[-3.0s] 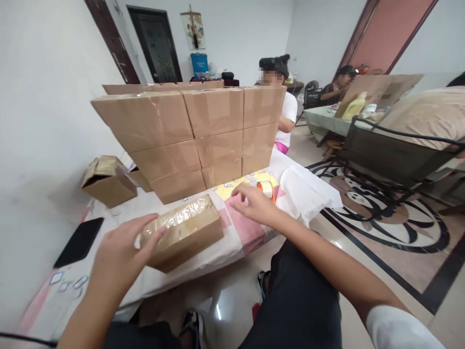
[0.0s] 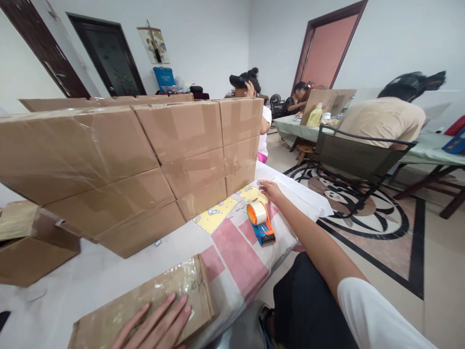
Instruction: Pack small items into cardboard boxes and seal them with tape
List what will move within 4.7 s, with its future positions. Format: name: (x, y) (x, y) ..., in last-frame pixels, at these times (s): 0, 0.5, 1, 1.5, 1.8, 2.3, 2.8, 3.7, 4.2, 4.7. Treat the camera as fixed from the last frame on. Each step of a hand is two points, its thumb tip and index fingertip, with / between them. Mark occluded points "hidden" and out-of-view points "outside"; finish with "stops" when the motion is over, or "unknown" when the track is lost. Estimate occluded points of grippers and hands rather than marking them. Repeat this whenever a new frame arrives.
sealed cardboard box: (145, 312) (145, 312) (145, 312) (145, 312) (145, 312) (145, 312) (151, 311) (149, 303) (151, 293) (203, 221)
small white label sticker: hidden hidden hidden (259, 181) (219, 266) (209, 285) (206, 297) hidden hidden hidden
right hand: (259, 179)/(259, 183) (256, 181)/(256, 182) (257, 195)/(253, 193) (256, 180)/(259, 183) (224, 259)/(226, 256) (209, 281)/(213, 281) (205, 292)/(198, 272) (198, 309)/(207, 287) (198, 309)/(200, 283) (265, 251)/(264, 228)

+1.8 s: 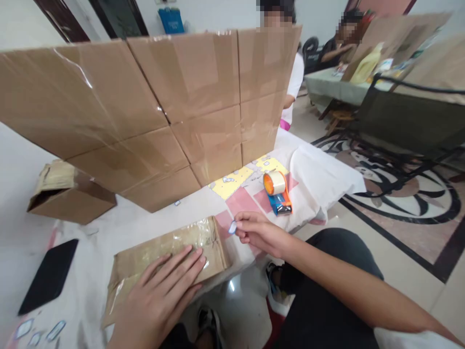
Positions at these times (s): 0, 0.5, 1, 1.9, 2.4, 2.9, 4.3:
sealed cardboard box: (167, 267) (167, 267) (172, 256) (171, 249) (172, 242) (212, 184) (300, 130)
small white label sticker: (232, 228) (223, 243) (220, 251) hidden hidden hidden (310, 140)
left hand: (197, 281)/(206, 260) (191, 279)/(204, 256) (190, 279)/(202, 261) (208, 269)/(201, 274) (206, 267)/(203, 267) unknown
right hand: (237, 223)/(240, 220) (223, 240)/(226, 240) (219, 248)/(212, 230) (213, 260)/(221, 244) (213, 260)/(215, 239) (285, 220)/(286, 197) (321, 162)/(322, 159)

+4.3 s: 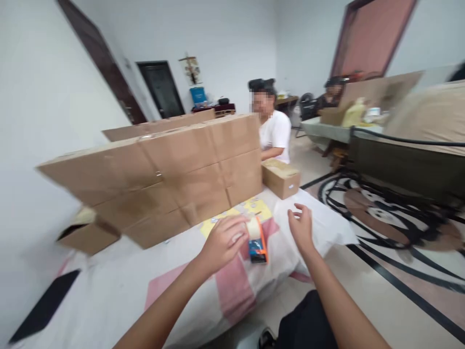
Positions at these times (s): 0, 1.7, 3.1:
left hand: (244, 229)/(248, 231) (126, 250)/(136, 257) (112, 281)/(120, 277)
right hand: (289, 210)/(293, 206) (165, 275)/(156, 268) (162, 291)/(162, 247)

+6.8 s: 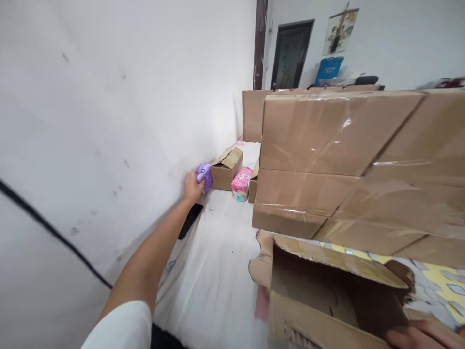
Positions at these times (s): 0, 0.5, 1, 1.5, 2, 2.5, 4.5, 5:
purple soft packet: (204, 176) (201, 207) (323, 320) outside outside outside outside outside
left hand: (204, 179)/(200, 173) (176, 209)/(185, 210) (271, 277)/(266, 237) (307, 310)/(302, 274) (321, 316)/(315, 306) (307, 305)/(311, 308) unknown

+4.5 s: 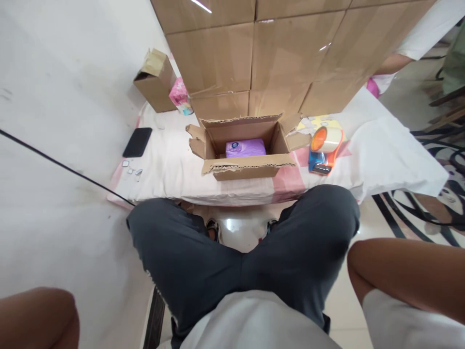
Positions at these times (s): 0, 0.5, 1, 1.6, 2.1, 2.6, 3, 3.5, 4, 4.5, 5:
cardboard box with worn flaps: (246, 148) (246, 148) (246, 148) (241, 155) (242, 155) (241, 155) (241, 154) (239, 161) (241, 156) (241, 154) (242, 149)

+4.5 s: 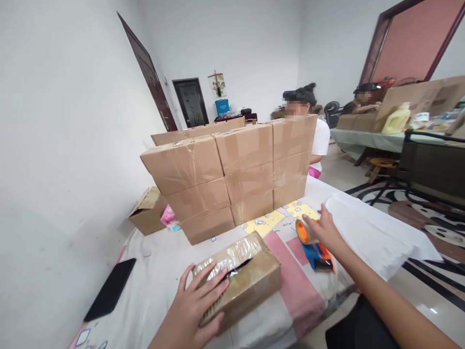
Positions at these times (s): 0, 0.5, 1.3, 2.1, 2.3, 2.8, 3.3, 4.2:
orange and blue tape dispenser: (313, 243) (307, 250) (333, 259) (346, 263) (347, 265) (352, 275) (350, 281) (344, 271)
left hand: (215, 308)/(231, 283) (225, 303)/(247, 286) (338, 274)/(337, 294) (354, 309)/(355, 334) (358, 313)/(358, 336) (362, 325)/(366, 346) (363, 327)/(376, 338) (382, 339)/outside
right hand: (303, 214)/(317, 204) (303, 238)/(304, 245) (350, 246)/(321, 250) (368, 235)/(344, 236) (370, 236)/(346, 238) (371, 242)/(351, 246) (361, 245)/(345, 248) (359, 235)/(346, 245)

